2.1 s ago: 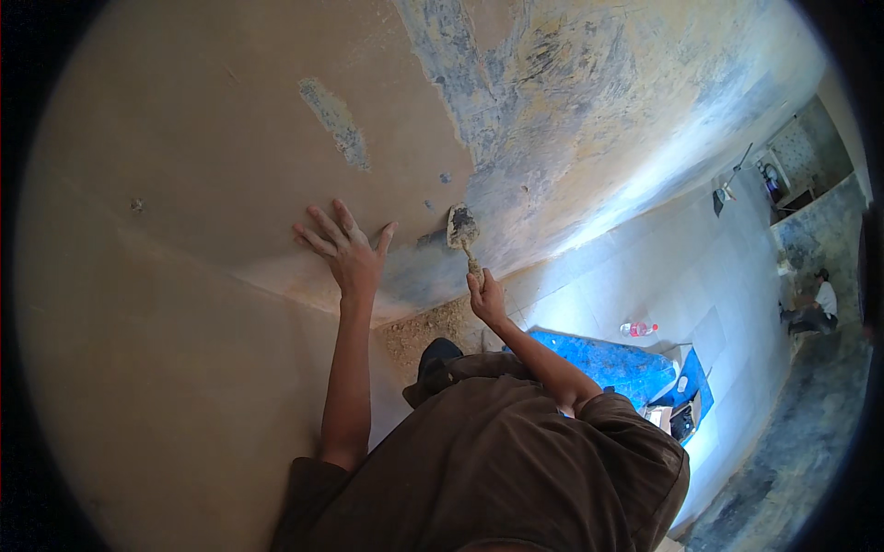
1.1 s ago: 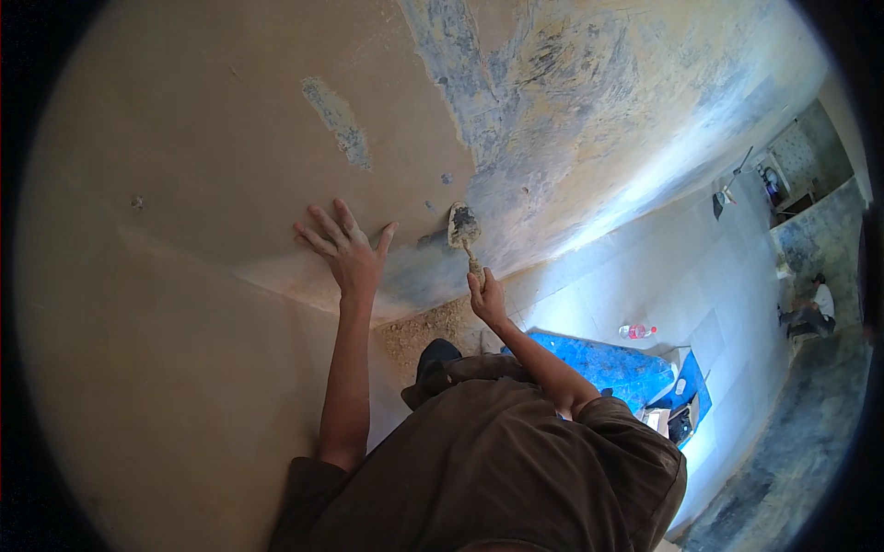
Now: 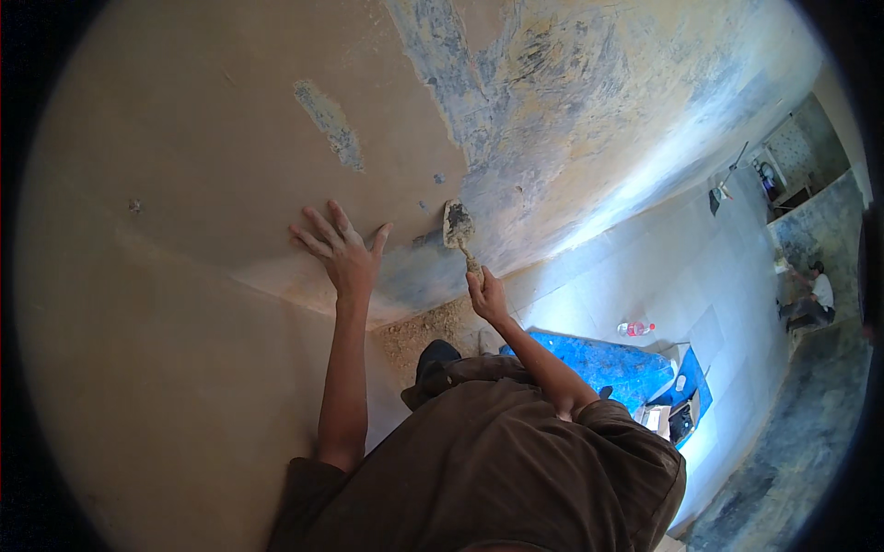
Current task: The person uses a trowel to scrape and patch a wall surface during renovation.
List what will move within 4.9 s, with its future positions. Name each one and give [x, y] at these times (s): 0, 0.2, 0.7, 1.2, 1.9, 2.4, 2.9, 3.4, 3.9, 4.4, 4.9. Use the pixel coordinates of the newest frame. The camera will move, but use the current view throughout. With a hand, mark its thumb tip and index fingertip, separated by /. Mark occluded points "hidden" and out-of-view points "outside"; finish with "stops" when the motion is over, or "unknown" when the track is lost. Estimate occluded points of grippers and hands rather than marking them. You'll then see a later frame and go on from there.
plaster-caked trowel: [461, 243] [463, 243] [489, 236] [472, 247] [466, 245] [463, 243] [468, 242] [468, 244] [475, 236] stops
right hand: [468, 273]/[475, 274] [472, 275]/[477, 277] [491, 268]/[499, 277] [479, 282]/[491, 282] [471, 277]/[482, 278] [468, 278]/[479, 277] [473, 275]/[483, 275] [472, 276]/[483, 274] [479, 269]/[490, 273] stops

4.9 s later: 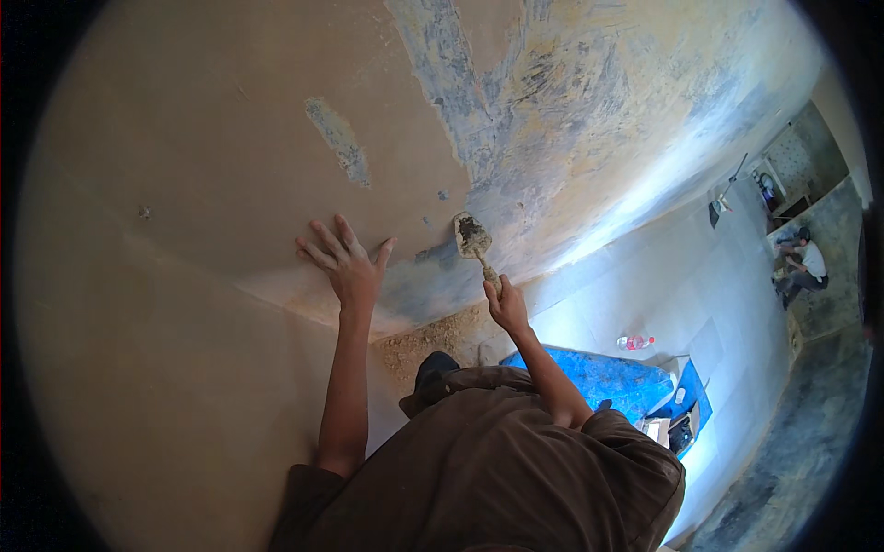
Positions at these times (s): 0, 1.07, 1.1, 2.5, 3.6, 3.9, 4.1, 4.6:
plaster-caked trowel: [478, 253] [485, 238] [480, 233] [491, 235] [493, 235] [480, 230] [500, 236] [503, 230]
right hand: [484, 283]/[495, 284] [495, 271]/[510, 275] [492, 267]/[507, 272] [501, 268]/[518, 275] [502, 268]/[521, 275] [494, 265]/[512, 271] [507, 268]/[525, 277] [513, 261]/[533, 270]

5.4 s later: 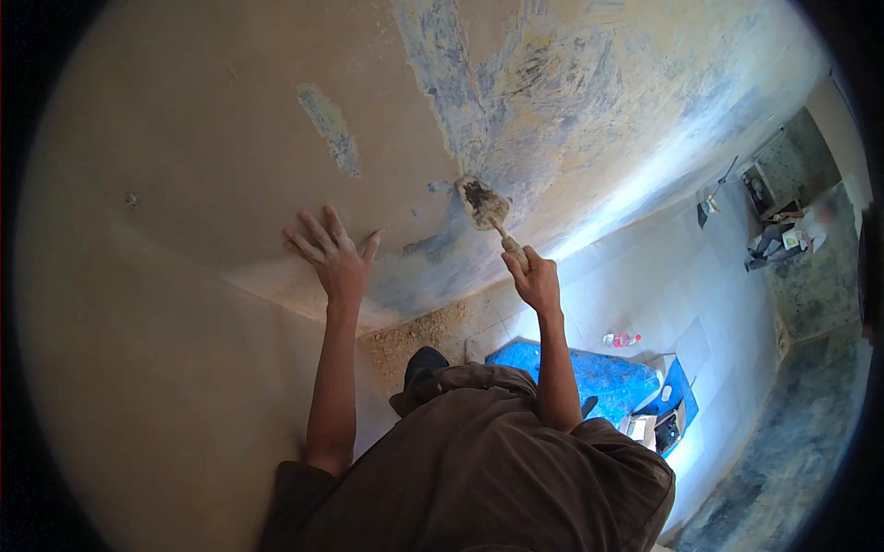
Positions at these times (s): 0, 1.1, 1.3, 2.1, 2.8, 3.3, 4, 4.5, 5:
plaster-caked trowel: [495, 224] [487, 223] [489, 223] [486, 221] [482, 221] [484, 218] [474, 223] [483, 230] [470, 228]
right hand: [505, 254]/[521, 265] [497, 256]/[513, 266] [496, 254]/[513, 263] [494, 254]/[514, 263] [492, 257]/[510, 266] [492, 255]/[513, 263] [486, 258]/[506, 265] [490, 261]/[508, 268] [480, 262]/[499, 270]

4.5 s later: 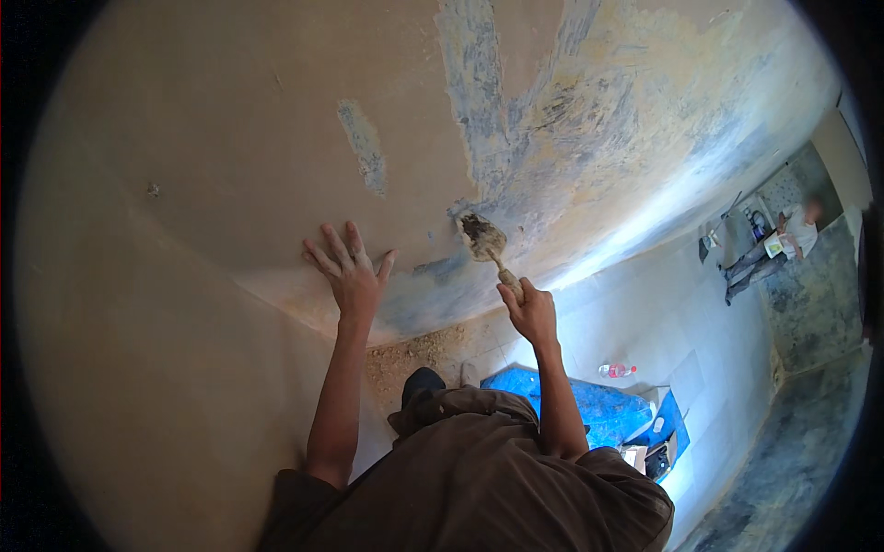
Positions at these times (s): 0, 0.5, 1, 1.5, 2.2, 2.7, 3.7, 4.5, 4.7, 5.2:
plaster-caked trowel: [493, 255] [480, 252] [480, 250] [487, 252] [483, 258] [466, 257] [481, 255] [489, 250] [488, 255] [488, 233]
right hand: [497, 286]/[515, 293] [488, 286]/[506, 295] [487, 284]/[504, 293] [493, 284]/[506, 296] [485, 290]/[501, 302] [476, 289]/[489, 299] [487, 285]/[492, 299] [494, 279]/[499, 291] [492, 281]/[498, 293] [490, 270]/[500, 279]

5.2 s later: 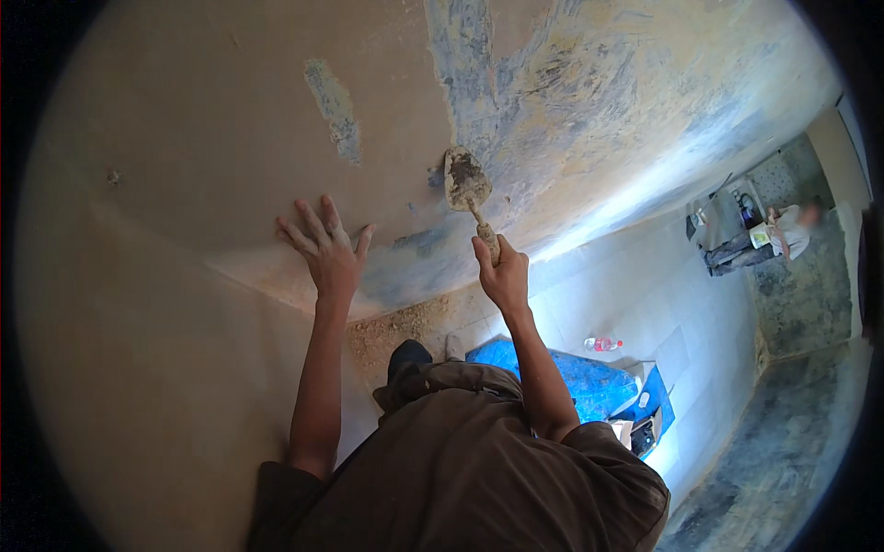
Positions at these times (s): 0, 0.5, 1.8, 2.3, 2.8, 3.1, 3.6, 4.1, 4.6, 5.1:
plaster-caked trowel: [472, 206] [480, 224] [479, 226] [481, 222] [476, 218] [476, 215] [469, 227] [468, 223] [468, 225] [510, 233]
right hand: [475, 245]/[485, 253] [481, 254]/[493, 266] [481, 254]/[490, 263] [483, 258]/[496, 275] [477, 253]/[492, 267] [478, 252]/[495, 266] [473, 260]/[492, 273] [473, 258]/[490, 274] [473, 263]/[490, 276] [511, 279]/[524, 285]

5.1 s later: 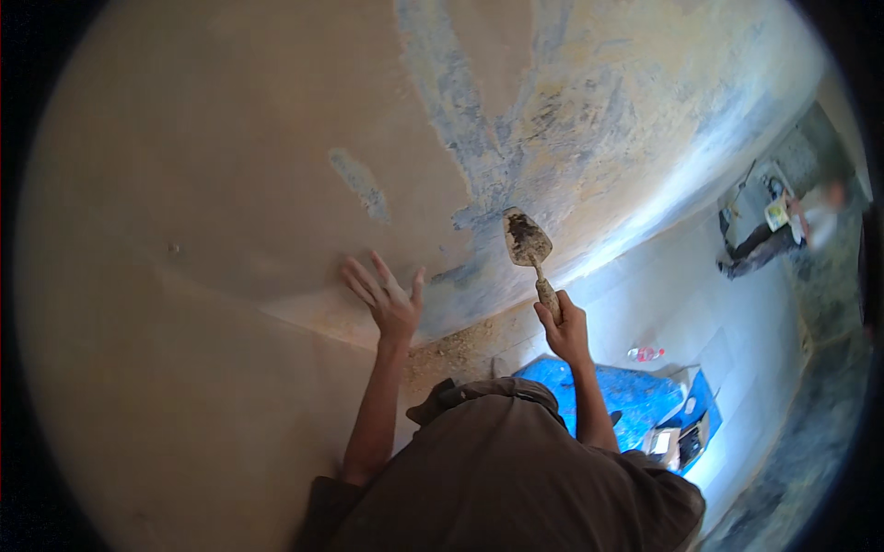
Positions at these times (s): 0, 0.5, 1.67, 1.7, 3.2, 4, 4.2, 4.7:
plaster-caked trowel: [535, 261] [560, 242] [557, 277] [558, 281] [556, 294] [499, 243] [504, 243] [512, 241]
left hand: [428, 268]/[382, 244] [482, 306]/[500, 268] [380, 250]/[326, 227] [383, 250]/[328, 226] [481, 361]/[475, 363] [407, 215]/[375, 190] [392, 209]/[349, 177] [380, 230]/[340, 205]
right hand: [538, 304]/[552, 308] [559, 284]/[569, 291] [567, 319]/[576, 312] [568, 321]/[576, 315] [571, 331]/[580, 328] [516, 284]/[532, 283] [517, 281]/[534, 278] [518, 276]/[537, 275]

